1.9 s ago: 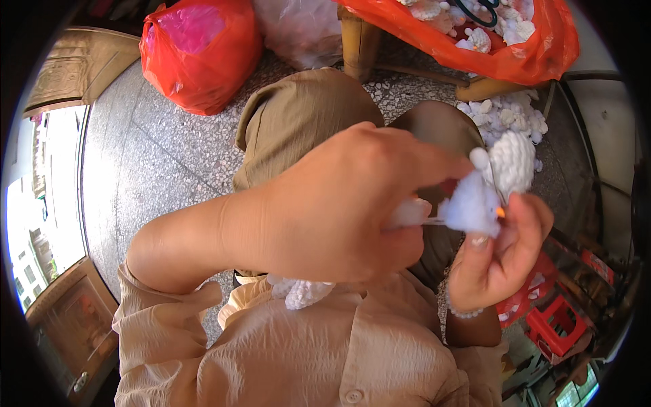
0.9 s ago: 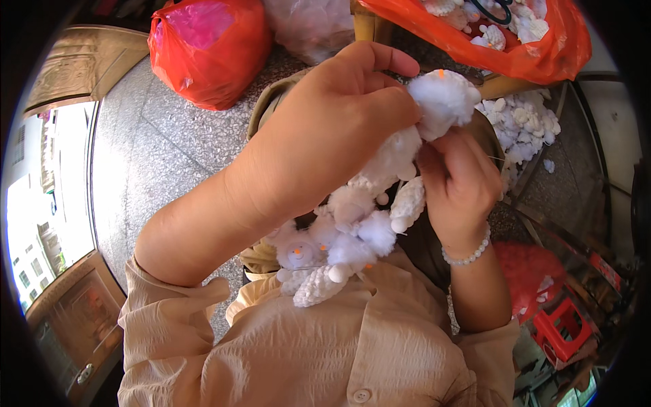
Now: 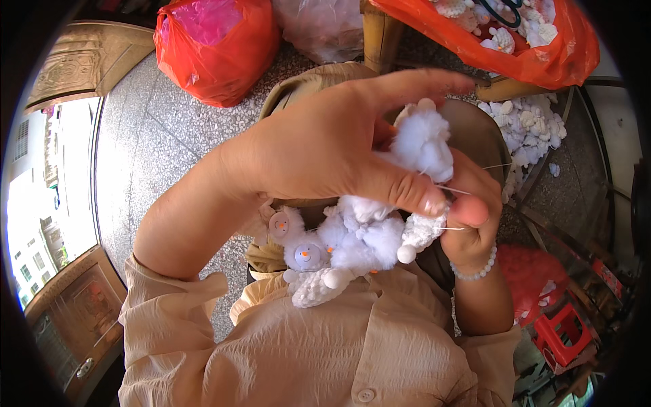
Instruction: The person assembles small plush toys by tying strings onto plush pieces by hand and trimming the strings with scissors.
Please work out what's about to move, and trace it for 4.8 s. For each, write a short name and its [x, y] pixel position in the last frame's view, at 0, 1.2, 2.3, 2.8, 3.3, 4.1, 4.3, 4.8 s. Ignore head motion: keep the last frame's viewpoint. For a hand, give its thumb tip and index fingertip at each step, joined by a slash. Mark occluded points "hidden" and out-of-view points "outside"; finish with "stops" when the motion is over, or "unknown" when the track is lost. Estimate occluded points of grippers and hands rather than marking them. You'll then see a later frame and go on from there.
string of white plush snowmen: [387, 198] [396, 227] [421, 198] [432, 185] [450, 170] [389, 240] [404, 199] [356, 207]
white thread: [453, 189] [502, 174] [409, 184] [389, 182] [386, 208] [458, 171] [471, 164] [487, 168]
left hand: [436, 205]/[446, 82] [447, 159]/[424, 147] [436, 146]/[437, 164] [392, 153]/[431, 148] [395, 173]/[427, 165] [452, 215]/[459, 124] [396, 235]/[435, 158] [374, 220]/[360, 151]
right hand: [462, 214]/[423, 168] [460, 248]/[473, 114] [456, 167]/[462, 128] [504, 140]/[506, 136] [499, 161]/[501, 143] [503, 173]/[504, 159] [504, 171]/[512, 138] [385, 249]/[397, 187]

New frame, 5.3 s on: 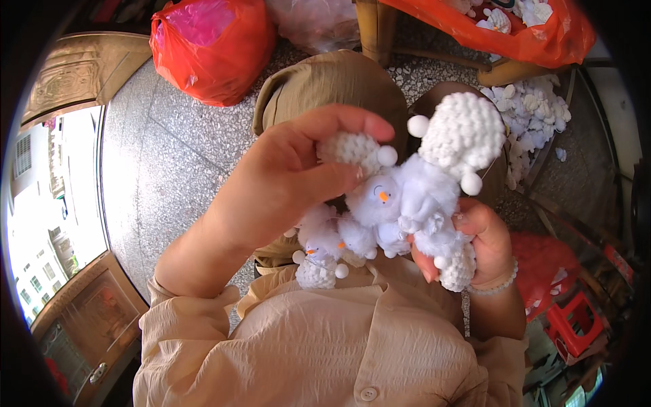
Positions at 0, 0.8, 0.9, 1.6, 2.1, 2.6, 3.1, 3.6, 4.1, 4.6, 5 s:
string of white plush snowmen: [397, 198] [410, 183] [406, 182] [404, 180] [415, 179] [399, 174] [385, 188] [393, 201] [409, 205] [389, 223] [383, 218]
white thread: hidden hidden hidden hidden hidden hidden [459, 165] [483, 155] [445, 185] [468, 177] [471, 197]
left hand: [362, 162]/[373, 122] [404, 164]/[385, 119] [398, 160]/[375, 115] [403, 165]/[383, 136] [399, 155]/[381, 105] [406, 138]/[394, 144] [397, 93]/[399, 137] [435, 212]/[416, 213] [401, 220]/[406, 188] [371, 235]/[384, 206] [370, 230]/[384, 206]
right hand: [462, 222]/[404, 223] [431, 210]/[447, 170] [435, 207]/[447, 164] [424, 252]/[438, 240] [431, 211]/[426, 166] [424, 197]/[426, 191] [485, 160]/[486, 155] [493, 106]/[494, 92] [505, 102]/[492, 80] [553, 111]/[547, 96] [552, 153]/[562, 153]

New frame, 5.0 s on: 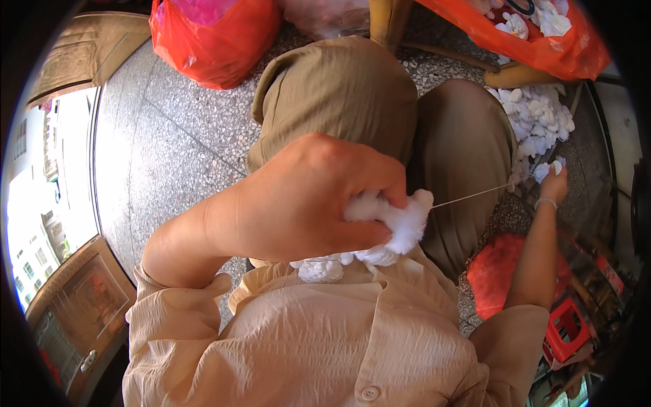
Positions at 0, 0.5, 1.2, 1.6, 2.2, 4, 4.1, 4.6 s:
string of white plush snowmen: [392, 219] [375, 212] [371, 208] [383, 199] [437, 178] [352, 227] [355, 226] [354, 209]
white thread: [470, 196] [411, 188] [456, 178] hidden hidden [460, 168] [463, 168] [484, 171]
left hand: [378, 230]/[393, 206] [363, 206]/[392, 161] [357, 202]/[409, 172] [349, 135]/[414, 61] [404, 210]/[405, 186] [369, 187]/[383, 177] [370, 185]/[385, 174] [360, 165]/[370, 136]
right hand: [550, 158]/[559, 160] [440, 186]/[438, 143] [514, 159]/[517, 139] [397, 182]/[409, 117] [445, 173]/[436, 134] [533, 162]/[536, 152] [531, 162]/[534, 149] [383, 212]/[386, 170]

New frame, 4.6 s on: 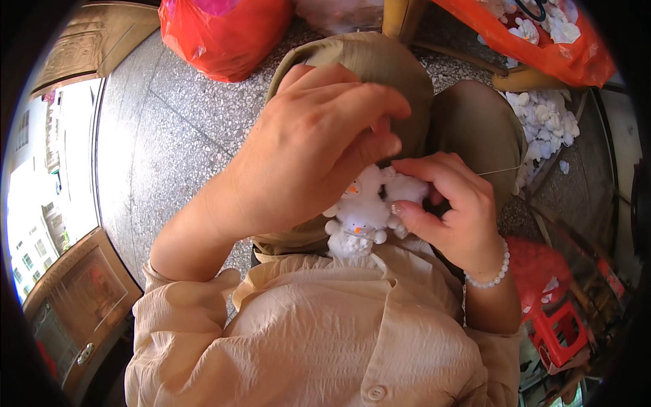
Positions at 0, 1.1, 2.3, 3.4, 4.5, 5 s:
string of white plush snowmen: [371, 203] [371, 210] [374, 167] [569, 101] [431, 82] [431, 82]
white plush snowman with knitted hat: hidden [371, 214] [364, 215] [84, 169] [421, 122] [404, 116]
white thread: [500, 171] [455, 160] [472, 149] hidden hidden [474, 96]
left hand: [381, 159]/[394, 130] [373, 173]/[377, 155] [331, 193]/[336, 175] [178, 135]/[197, 149] [488, 87]/[490, 91] [466, 94]/[472, 71]
right hand: [400, 207]/[405, 165] [512, 169]/[533, 127] [394, 174]/[383, 172] [567, 110]/[574, 98] [470, 108]/[465, 105] [488, 86]/[470, 90]

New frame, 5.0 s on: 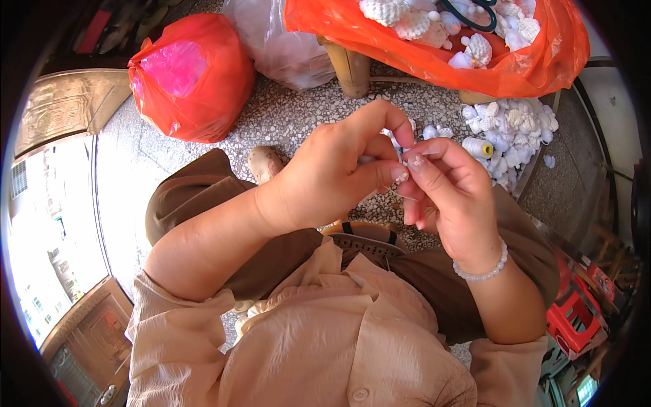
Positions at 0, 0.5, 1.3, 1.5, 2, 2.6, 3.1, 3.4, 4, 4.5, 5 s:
white plush snowman with knitted hat: [338, 203] [329, 196] [335, 203] [323, 202] [311, 199] [294, 180] [280, 163] [288, 165] [293, 166] [313, 165] [334, 174]
teal-handled scissors: [472, 10] [472, 10] [472, 10] [472, 10] [472, 10] outside [496, 66] [392, 216] [393, 208] [396, 196] [458, 108]
white thread: [405, 168] [386, 163] [387, 177] [394, 169] [370, 159] [331, 145] [296, 134] [297, 133] [303, 110] [329, 118] [341, 145]
left hand: [395, 168]/[402, 140] [370, 158]/[381, 150] [381, 175]/[380, 177] [372, 177]/[373, 178] [358, 168]/[358, 173] [331, 155]/[326, 157] [312, 116]/[314, 121] [315, 112]/[317, 118] [304, 106]/[308, 110] [325, 122]/[326, 126] [343, 131]/[342, 136]
right hand: [418, 155]/[403, 159] [419, 145]/[416, 152] [392, 147]/[392, 154] [416, 120]/[403, 121] [397, 124]/[391, 121] [484, 7]/outside [479, 38]/[472, 45] [388, 207]/[370, 225] [407, 183]/[381, 227] [419, 170]/[381, 214] [412, 118]/[426, 104]

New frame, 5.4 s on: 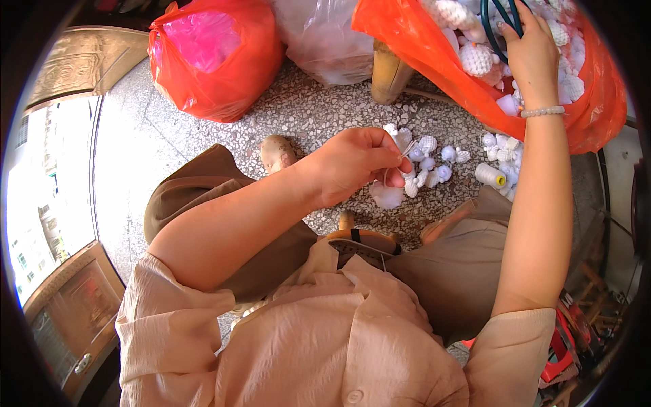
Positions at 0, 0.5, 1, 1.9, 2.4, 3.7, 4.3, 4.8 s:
white plush snowman with knitted hat: [387, 193] [400, 207] [393, 229] [409, 206] [419, 255] [421, 217] [419, 211] hidden
teal-handled scissors: [500, 20] [513, 56] stops
white thread: [402, 156] [428, 161] [435, 186] [436, 193] hidden [430, 205] [425, 195] hidden
left hand: [400, 157]/[399, 160] [418, 167]/[420, 169] [421, 190]/[427, 191] [420, 181]/[424, 167] [432, 217]/[430, 217] [422, 197]/[424, 199] [415, 190]/[423, 189] [410, 188]/[414, 191]
right hand: [510, 30]/[516, 0] [459, 152]/[449, 133] [449, 185]/[449, 172] [451, 185]/[449, 189] [441, 196]/[432, 211] [434, 197]/[430, 197] [431, 201]/[433, 194] [427, 201]/[432, 191]

